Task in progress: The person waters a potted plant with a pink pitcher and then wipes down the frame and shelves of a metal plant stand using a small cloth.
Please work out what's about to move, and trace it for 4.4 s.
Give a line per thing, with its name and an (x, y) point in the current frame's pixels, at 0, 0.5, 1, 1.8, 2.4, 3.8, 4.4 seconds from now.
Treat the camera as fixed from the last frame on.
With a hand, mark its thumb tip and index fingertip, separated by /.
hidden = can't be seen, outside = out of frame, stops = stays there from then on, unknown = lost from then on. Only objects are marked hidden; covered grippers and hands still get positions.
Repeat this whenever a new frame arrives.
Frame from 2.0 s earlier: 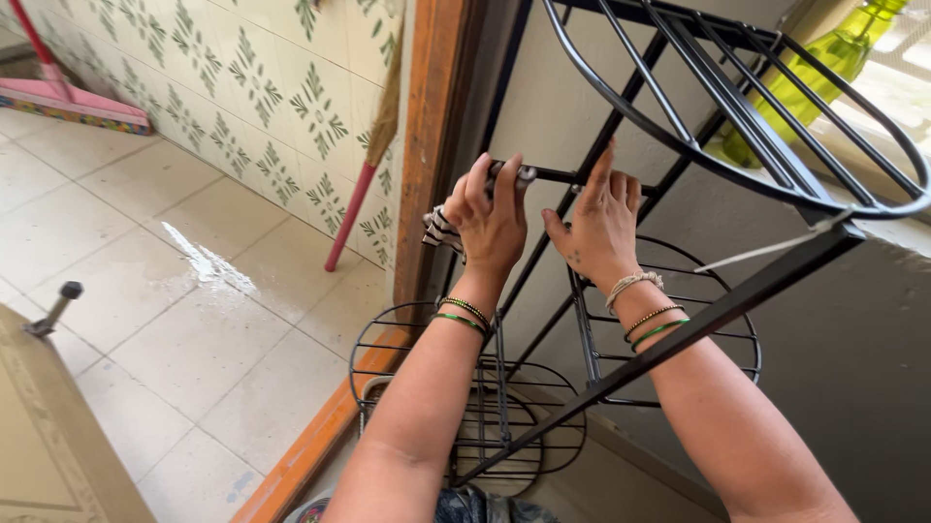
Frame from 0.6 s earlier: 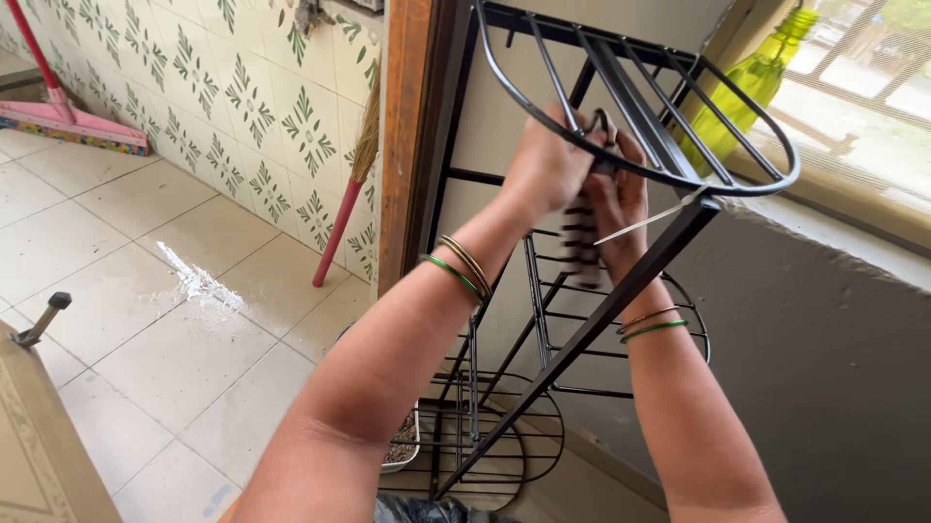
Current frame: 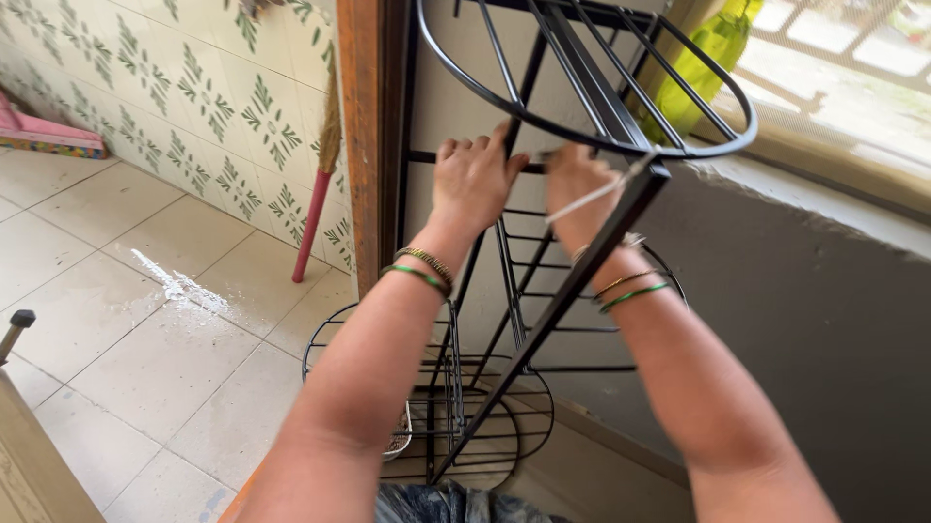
black-and-white striped cloth: (544, 158) (551, 217) (568, 154) (488, 202) (503, 240) (480, 234) (471, 259)
left hand: (524, 155)/(503, 119) (500, 205)/(493, 150) (496, 204)/(494, 153) (486, 204)/(490, 165) (481, 195)/(480, 173) (487, 235)/(477, 226) (474, 262)/(465, 257)
right hand: (557, 177)/(556, 164) (570, 202)/(563, 160) (577, 176)/(579, 165) (509, 156)/(522, 144) (540, 167)/(531, 159) (592, 411)/(569, 418) (453, 353)/(471, 335)

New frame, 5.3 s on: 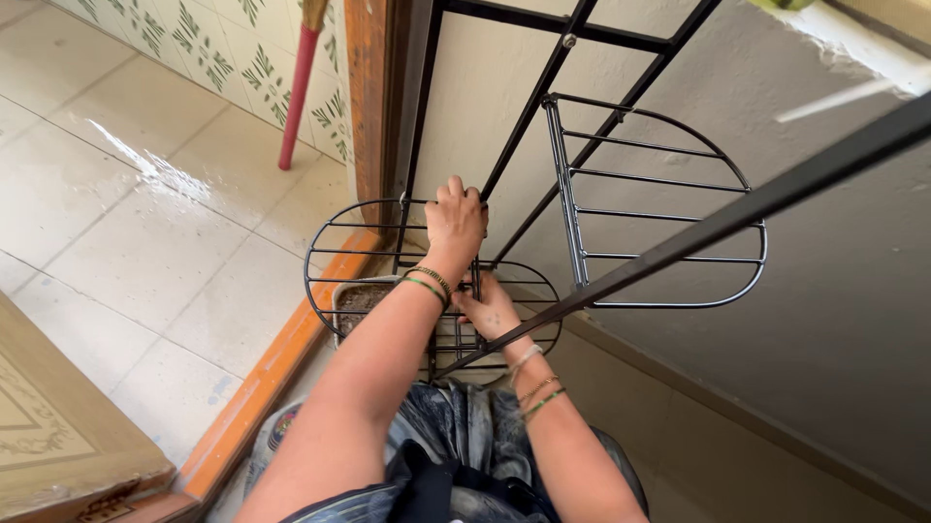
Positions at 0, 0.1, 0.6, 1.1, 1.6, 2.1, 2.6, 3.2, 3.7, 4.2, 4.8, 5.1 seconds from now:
black-and-white striped cloth: (482, 208) (480, 211) (420, 66) (422, 142) (420, 150) (370, 204) (364, 214) (331, 206) (336, 211) (326, 243) (329, 298) (418, 387)
left hand: (483, 210)/(467, 202) (480, 220)/(466, 208) (429, 58)/(402, 27) (430, 139)/(409, 142) (416, 166)/(404, 154) (374, 207)/(356, 206) (353, 210)/(345, 218) (307, 188)/(312, 189) (336, 210)/(330, 226) (307, 234)/(314, 243) (314, 320)/(322, 336) (388, 394)/(380, 389)
right hand: (451, 295)/(456, 285) (459, 291)/(468, 285) (457, 291)/(456, 282) (548, 270)/(551, 266) (403, 194)/(423, 156) (412, 221)/(426, 190) (405, 222)/(414, 193) (410, 223)/(415, 198) (406, 224)/(412, 200) (407, 221)/(412, 200) (408, 221)/(410, 204) (411, 219)/(416, 194)

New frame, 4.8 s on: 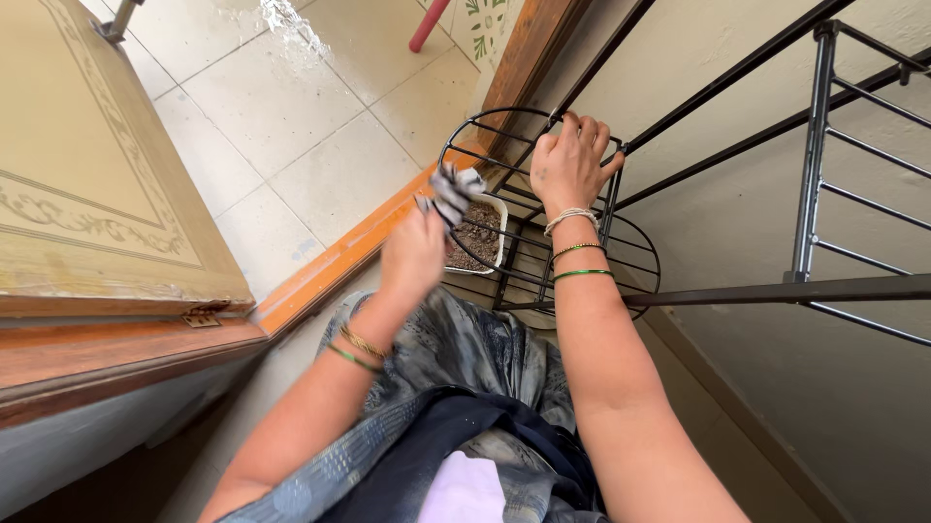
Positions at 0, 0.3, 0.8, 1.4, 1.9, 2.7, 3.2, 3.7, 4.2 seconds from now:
black-and-white striped cloth: (452, 195) (524, 317) (530, 250) (549, 151) (476, 128) (474, 157) (591, 191) (547, 221) (488, 228)
left hand: (433, 212)/(432, 230) (493, 312)/(484, 304) (521, 185)/(526, 144) (472, 172)/(463, 127) (473, 155)/(453, 121) (473, 158)/(464, 129) (474, 152)/(468, 136) (477, 155)/(482, 145) (477, 173)/(476, 148)
right hand: (557, 140)/(564, 121) (560, 138)/(575, 112) (565, 186)/(557, 158) (561, 159)/(560, 157) (482, 134)/(486, 129) (475, 160)/(477, 152) (609, 202)/(609, 187) (563, 225)/(561, 222) (504, 236)/(502, 236)

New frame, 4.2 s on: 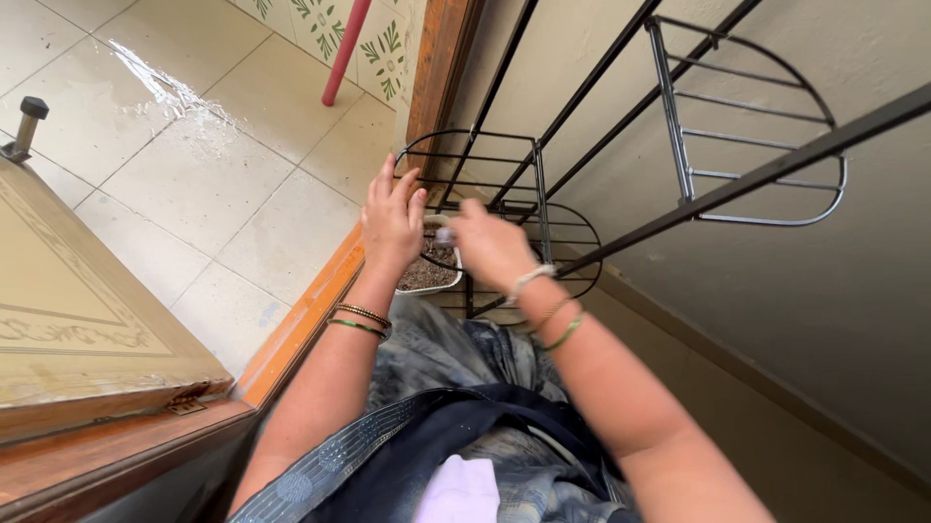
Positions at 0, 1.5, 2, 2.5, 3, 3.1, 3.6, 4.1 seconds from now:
black-and-white striped cloth: (445, 235) (552, 246) (541, 220) (540, 229) (532, 232) (538, 240) (539, 271) (513, 289)
left hand: (422, 191)/(415, 172) (538, 202)/(528, 161) (531, 191)/(540, 151) (534, 189)/(537, 140) (532, 185)/(539, 142) (534, 184)/(541, 141) (538, 182)/(546, 145) (607, 365)/(614, 342)
right hand: (460, 239)/(459, 239) (548, 209)/(534, 219) (549, 176)/(525, 175) (542, 187)/(539, 186) (544, 176)/(518, 186) (544, 193)/(521, 210) (538, 254)/(545, 272) (520, 289)/(519, 289)

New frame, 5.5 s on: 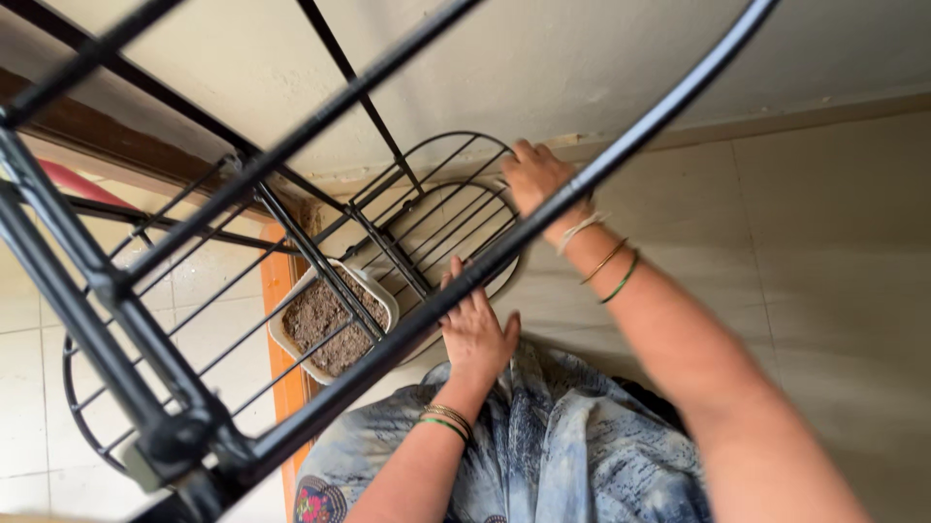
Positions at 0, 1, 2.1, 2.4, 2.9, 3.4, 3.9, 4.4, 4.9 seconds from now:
black-and-white striped cloth: (505, 185) (460, 217) (461, 151) (433, 191) (365, 238) (373, 256) (407, 219) (427, 203) (485, 174)
left hand: (517, 313)/(465, 261) (515, 326)/(493, 274) (523, 323)/(487, 266) (505, 329)/(488, 278) (512, 329)/(489, 280) (500, 313)/(487, 278) (504, 320)/(483, 276) (526, 328)/(484, 267) (533, 333)/(488, 264)
right hand: (515, 178)/(518, 174) (400, 232)/(402, 232) (472, 143)/(462, 140) (351, 197)/(364, 196) (389, 232)/(367, 230) (387, 253)/(380, 256) (396, 187)/(386, 186) (420, 151)/(421, 152) (493, 137)/(509, 155)

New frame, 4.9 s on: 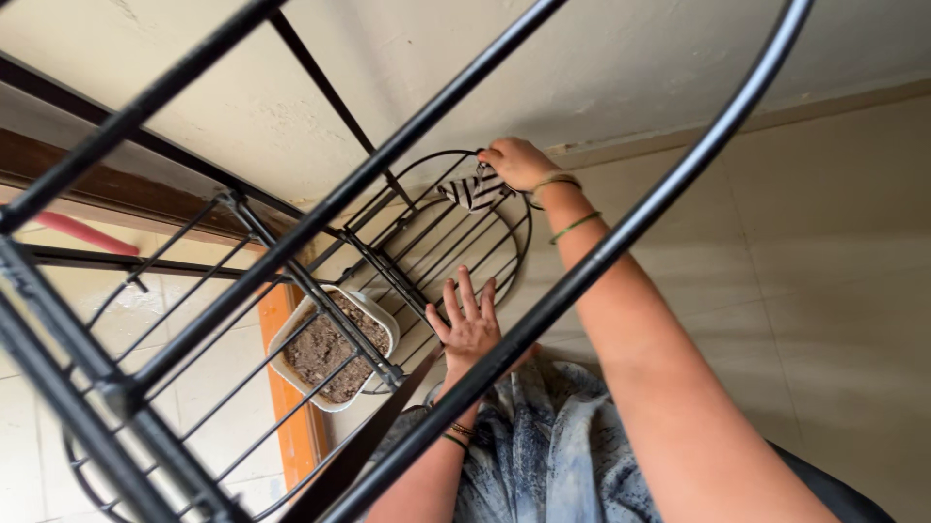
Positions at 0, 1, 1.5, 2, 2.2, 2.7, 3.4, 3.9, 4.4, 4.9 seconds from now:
black-and-white striped cloth: (474, 189) (484, 235) (473, 264) (411, 294) (471, 233) (433, 199) (462, 286) (547, 203) (470, 219) (464, 191)
left hand: (535, 346)/(485, 279) (534, 342)/(477, 266) (504, 301)/(446, 271) (496, 325)/(445, 274) (490, 322)/(441, 275) (482, 332)/(436, 279) (454, 320)/(436, 265) (509, 285)/(463, 256) (528, 282)/(458, 240) (534, 289)/(463, 238)
right hand: (480, 153)/(497, 169) (515, 250)/(508, 258) (484, 248)/(487, 234) (418, 260)/(424, 257) (461, 175)/(465, 181) (441, 159)/(441, 151) (470, 334)/(460, 326) (544, 219)/(540, 202) (489, 195)/(475, 182) (483, 166)/(465, 177)

